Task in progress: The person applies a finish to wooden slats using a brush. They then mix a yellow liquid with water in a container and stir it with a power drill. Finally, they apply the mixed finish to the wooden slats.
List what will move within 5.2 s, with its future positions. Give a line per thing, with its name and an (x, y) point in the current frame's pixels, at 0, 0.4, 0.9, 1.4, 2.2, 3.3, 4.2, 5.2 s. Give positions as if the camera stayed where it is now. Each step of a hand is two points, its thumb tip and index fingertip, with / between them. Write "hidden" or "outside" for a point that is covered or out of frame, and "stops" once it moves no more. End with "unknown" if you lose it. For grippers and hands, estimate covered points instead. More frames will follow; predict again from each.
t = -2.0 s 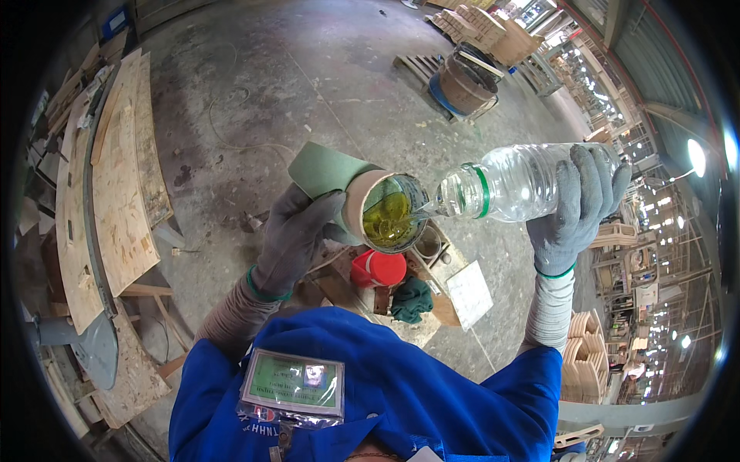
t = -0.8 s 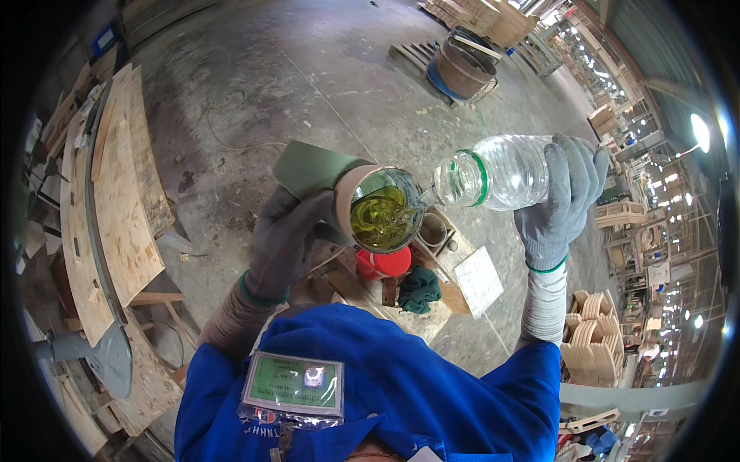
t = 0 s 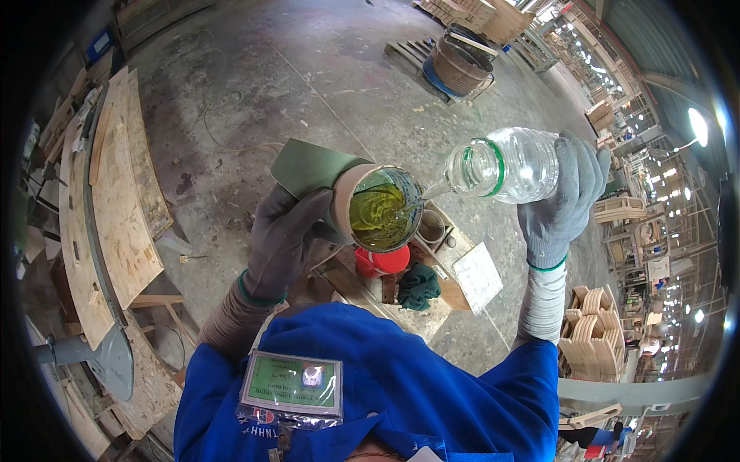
round mixing can: (379, 208) (377, 208) (376, 208) (385, 207) (387, 193) (403, 168) (363, 193) (361, 170)
green sandpaper sheet: (309, 167) (307, 168) (309, 168) (321, 163) (337, 134) (357, 124) (320, 179) (307, 157)
clear plastic bottle with green ring: (517, 165) (515, 167) (485, 184) (481, 194) (492, 199) (469, 214) (405, 206) (405, 206)
yellow plastic bottle with blue ring: hidden hidden hidden hidden hidden hidden (412, 197) (468, 124)
left hand: (321, 201)/(330, 179) (320, 201)/(330, 179) (317, 200)/(329, 177) (330, 205)/(341, 177) (332, 173)/(346, 163) (359, 147)/(372, 135) (332, 197)/(326, 174) (329, 181)/(340, 173)
right hand: (518, 166)/(559, 140) (512, 171)/(553, 140) (487, 200)/(518, 160) (479, 218)/(509, 174) (499, 218)/(525, 179) (467, 235)/(479, 194) (413, 210)/(419, 191) (482, 139)/(492, 103)

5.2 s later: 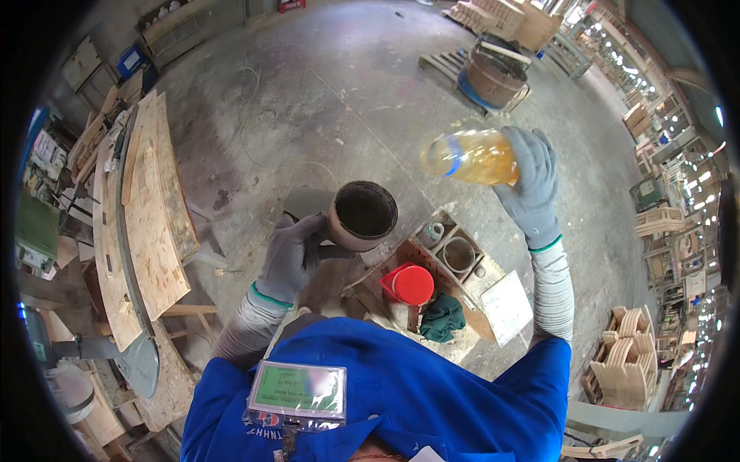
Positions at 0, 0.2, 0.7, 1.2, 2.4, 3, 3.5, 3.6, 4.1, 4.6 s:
round mixing can: (363, 215) (335, 215) (324, 213) (307, 208) (304, 213) (293, 222) (302, 219) (302, 219) (309, 222) (309, 225)
green sandpaper sheet: (306, 203) (278, 203) (269, 201) (254, 201) (250, 201) (240, 211) (244, 207) (245, 207) (253, 209) (254, 208)
yellow plastic bottle with blue ring: (480, 157) (460, 138) (432, 71) (403, 44) (339, 27) (300, 46) (305, 44) (299, 46) (339, 58) (307, 60)
left hand: (328, 228)/(343, 218) (290, 217)/(310, 205) (285, 225)/(298, 213) (270, 217)/(281, 199) (258, 219)/(272, 200) (254, 233)/(270, 215) (255, 224)/(274, 203) (256, 224)/(274, 204) (263, 223)/(280, 205) (264, 223)/(278, 207)
right hand: (498, 172)/(505, 132) (498, 134)/(467, 106) (467, 58)/(407, 47) (442, 32)/(366, 44) (386, 8)/(288, 37) (355, 21)/(249, 54) (320, 20)/(263, 43) (317, 22)/(264, 43) (377, 31)/(291, 64) (328, 44)/(264, 58)

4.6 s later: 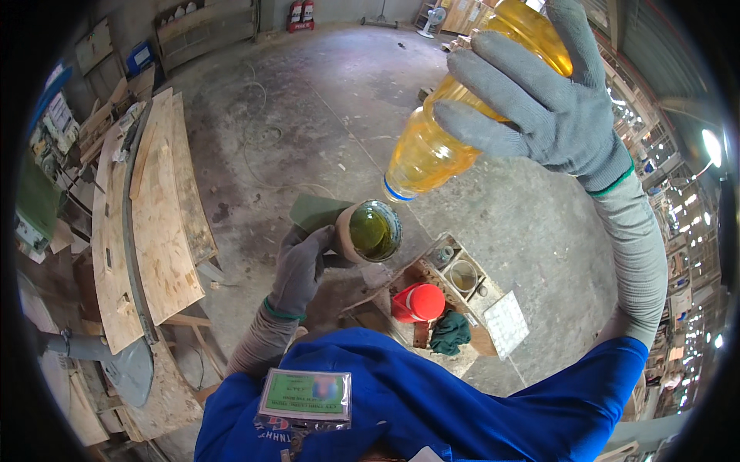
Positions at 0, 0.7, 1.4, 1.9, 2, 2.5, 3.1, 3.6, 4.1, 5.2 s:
round mixing can: (369, 232) (369, 232) (369, 232) (372, 236) (370, 234) (366, 231) (365, 230) (362, 226) (372, 216) (404, 219)
green sandpaper sheet: (316, 213) (316, 211) (320, 208) (323, 211) (320, 210) (316, 210) (315, 208) (310, 206) (330, 198) (363, 210)
yellow plastic bottle with blue ring: (474, 106) (472, 107) (459, 110) (446, 117) (448, 117) (469, 129) (490, 149) (460, 204) (451, 206) (465, 236)
left hand: (326, 227)/(338, 214) (326, 230)/(337, 214) (328, 228)/(338, 215) (331, 230)/(340, 218) (328, 231)/(338, 217) (327, 232)/(338, 219) (323, 226)/(335, 212) (325, 227)/(331, 208) (346, 216)/(350, 200) (371, 229)/(375, 213)
right hand: (478, 98)/(458, 96) (488, 83)/(453, 93) (485, 89)/(446, 96) (451, 105)/(424, 106) (458, 105)/(426, 107) (508, 115)/(457, 117) (533, 134)/(504, 117) (499, 226)/(491, 172) (502, 215)/(481, 172) (495, 286)/(465, 243)

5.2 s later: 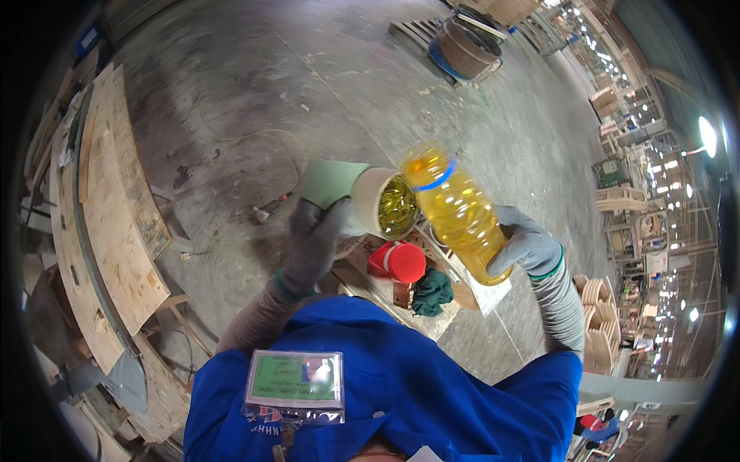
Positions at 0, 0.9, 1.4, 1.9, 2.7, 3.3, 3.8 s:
round mixing can: (385, 203) (290, 301) (234, 291) (233, 236) (251, 241) stops
green sandpaper sheet: (330, 182) (236, 321) (233, 322) (249, 269) (261, 258) hidden hidden
yellow plastic bottle with blue ring: (459, 215) (439, 195) (431, 196) (431, 196) hidden hidden hidden
metal mixing rod: hidden hidden hidden (200, 252) (200, 252) (200, 252) (215, 248)
left hand: (341, 207)/(345, 184) (241, 322)/(237, 309) (224, 320)/(228, 309) (242, 270)/(244, 265) (255, 258)/(254, 256) (207, 255)/(209, 257) (217, 260)/(219, 258)
right hand: (495, 283)/(458, 223) (431, 203)/(438, 188) (380, 198)/(384, 181) (289, 217)/(287, 210) (290, 214)/(292, 208) (275, 206)/(277, 201) (268, 207)/(271, 202)

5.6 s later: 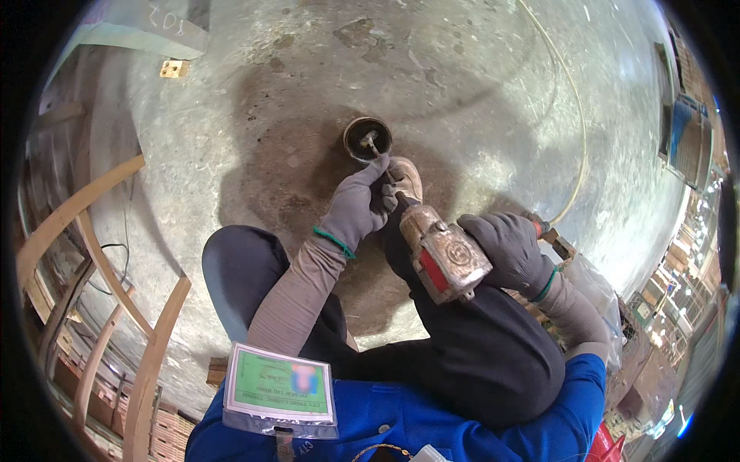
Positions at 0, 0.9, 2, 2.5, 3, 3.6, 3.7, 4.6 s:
pneumatic power drill: (445, 256) (420, 228) (416, 227) (410, 234) (423, 237) (417, 233) (413, 234) (425, 242)
left hand: (377, 154)/(389, 166) (378, 170)/(403, 174) (396, 173)/(416, 181) (384, 183)/(409, 190) (403, 181)/(422, 190) (394, 177)/(416, 184) (390, 177)/(412, 184) (403, 189)/(424, 197)
right hand: (465, 265)/(464, 225) (445, 238)/(455, 216) (446, 229)/(453, 215) (436, 245)/(445, 221) (452, 237)/(462, 224) (446, 238)/(455, 218) (441, 241)/(450, 217) (455, 245)/(463, 226)

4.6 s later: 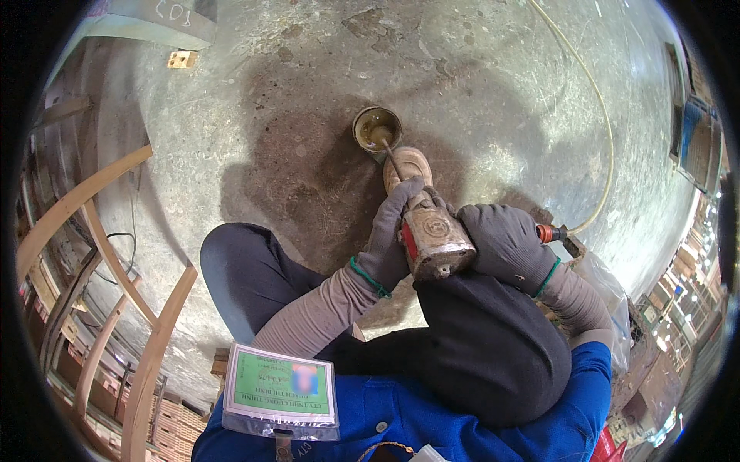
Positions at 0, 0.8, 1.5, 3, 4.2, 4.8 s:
pneumatic power drill: (435, 238) (430, 231) (423, 238) (422, 226) (426, 238) (427, 223)
left hand: (413, 183)/(434, 192) (407, 173)/(433, 176) (399, 183)/(423, 188) (399, 170)/(421, 174) (406, 181)/(429, 188) (411, 169)/(427, 175)
right hand: (465, 243)/(474, 224) (458, 233)/(470, 216) (454, 241)/(462, 222) (451, 230)/(462, 214) (457, 247)/(468, 225) (455, 234)/(467, 215)

